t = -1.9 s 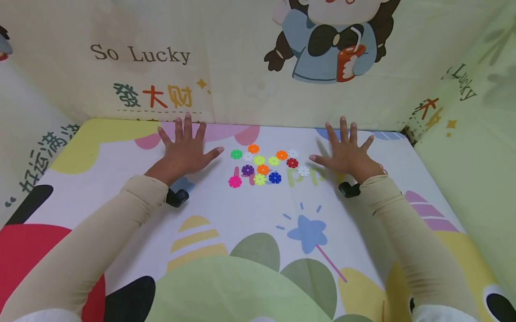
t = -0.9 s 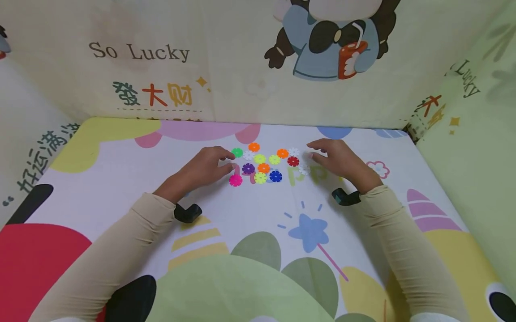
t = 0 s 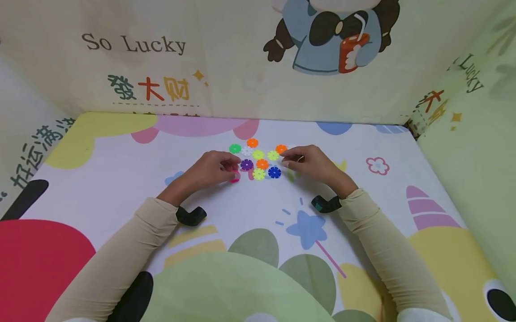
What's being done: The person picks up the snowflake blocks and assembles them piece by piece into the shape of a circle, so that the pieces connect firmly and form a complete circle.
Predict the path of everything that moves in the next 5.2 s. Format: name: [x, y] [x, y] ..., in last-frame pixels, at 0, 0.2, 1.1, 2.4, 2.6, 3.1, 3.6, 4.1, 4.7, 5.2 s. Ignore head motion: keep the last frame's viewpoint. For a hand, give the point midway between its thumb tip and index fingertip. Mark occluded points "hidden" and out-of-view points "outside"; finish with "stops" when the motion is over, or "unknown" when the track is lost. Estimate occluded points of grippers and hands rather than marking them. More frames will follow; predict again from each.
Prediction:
pink snowflake block: [235, 178] [235, 178] [235, 176] [240, 173] [246, 174] [247, 177] [248, 180] [249, 182] [251, 183] [248, 180]
blue snowflake block: [274, 173] [274, 173] [274, 173] [275, 174] [276, 173] [275, 173] [271, 174] [264, 178] [261, 179] [259, 179]
left hand: [237, 170] [237, 172] [236, 176] [240, 173] [246, 176] [249, 176] [248, 178] [249, 178] [250, 180] [248, 176]
right hand: [283, 161] [280, 165] [275, 174] [276, 174] [276, 174] [276, 174] [273, 177] [267, 179] [265, 180] [264, 183]

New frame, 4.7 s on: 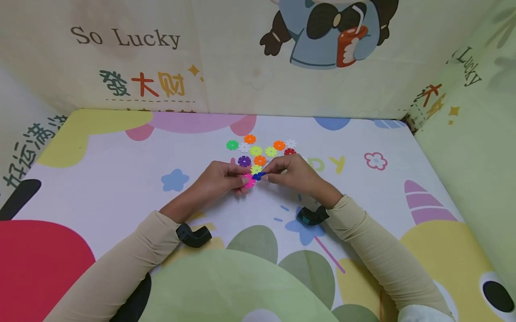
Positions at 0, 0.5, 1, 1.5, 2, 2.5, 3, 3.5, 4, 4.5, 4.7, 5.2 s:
blue snowflake block: [259, 176] [257, 176] [256, 175] [255, 175] [254, 175] [255, 174] [254, 173] [252, 169] [249, 167] [248, 169] stops
right hand: [262, 177] [262, 180] [259, 177] [257, 177] [256, 179] [257, 176] [260, 176] [275, 163] [295, 151] [303, 157] [302, 160] [303, 163]

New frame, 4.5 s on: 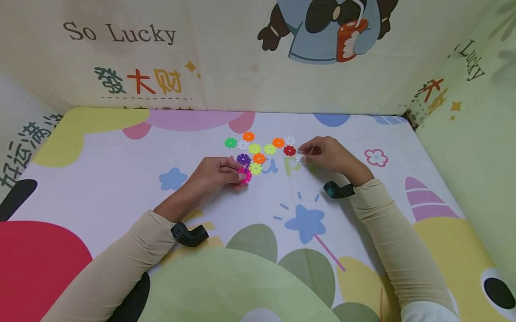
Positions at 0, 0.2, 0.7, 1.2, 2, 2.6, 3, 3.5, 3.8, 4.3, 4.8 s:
pink snowflake block: [244, 176] [247, 177] [246, 179] [246, 181] [247, 185] [249, 189] stops
blue snowflake block: [247, 167] [249, 167] [248, 169] [250, 171] [252, 175] [255, 180] stops
white snowflake block: [300, 159] [300, 159] [302, 159] [296, 159] [271, 166] [267, 170] [266, 171] [265, 171] stops
left hand: [243, 174] [244, 173] [244, 175] [245, 177] [247, 180] [249, 184] stops
right hand: [303, 155] [301, 157] [302, 161] [299, 155] [275, 163] [270, 167] [268, 167] [267, 166] [265, 167] stops

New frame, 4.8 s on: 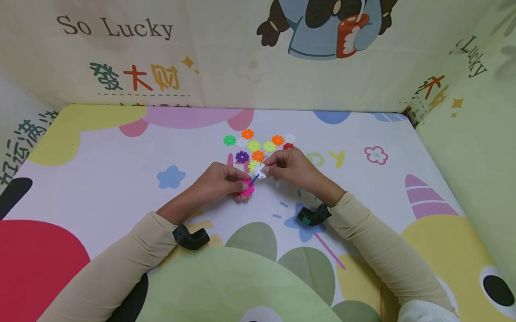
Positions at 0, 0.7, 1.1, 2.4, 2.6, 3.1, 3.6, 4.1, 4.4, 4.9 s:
pink snowflake block: [248, 189] [247, 189] [245, 187] [234, 188] stops
blue snowflake block: [254, 180] [254, 180] [253, 175] [240, 176] stops
white snowflake block: [260, 171] [259, 171] [257, 169] [246, 168] stops
left hand: [248, 183] [248, 183] [251, 176] [243, 168] [241, 167] stops
right hand: [263, 169] [262, 170] [261, 168] [263, 168] [261, 165] [253, 166] [254, 166] [258, 160] stops

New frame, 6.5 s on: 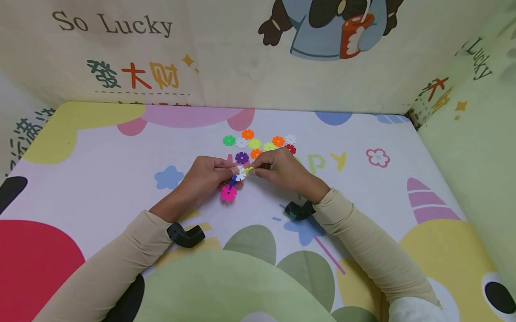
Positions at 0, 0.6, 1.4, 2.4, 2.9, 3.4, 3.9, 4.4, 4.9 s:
pink snowflake block: [228, 194] [232, 195] [233, 203] stops
blue snowflake block: [233, 182] [236, 183] [233, 190] stops
white snowflake block: [240, 174] [242, 174] [238, 180] [238, 182] stops
left hand: [237, 169] [241, 170] [245, 172] stops
right hand: [251, 173] [250, 170] [247, 171] [265, 150] [286, 138] [294, 144] [290, 148] stops

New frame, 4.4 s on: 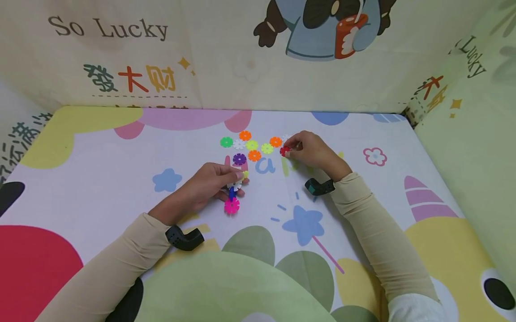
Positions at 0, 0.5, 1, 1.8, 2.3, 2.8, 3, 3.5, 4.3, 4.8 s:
red snowflake block: [285, 151] [284, 153] [282, 154] [276, 151] [261, 157] [256, 161] [253, 163] stops
right hand: [286, 151] [285, 152] [286, 152] [277, 148] [265, 154] [259, 158] [258, 160] [255, 162] stops

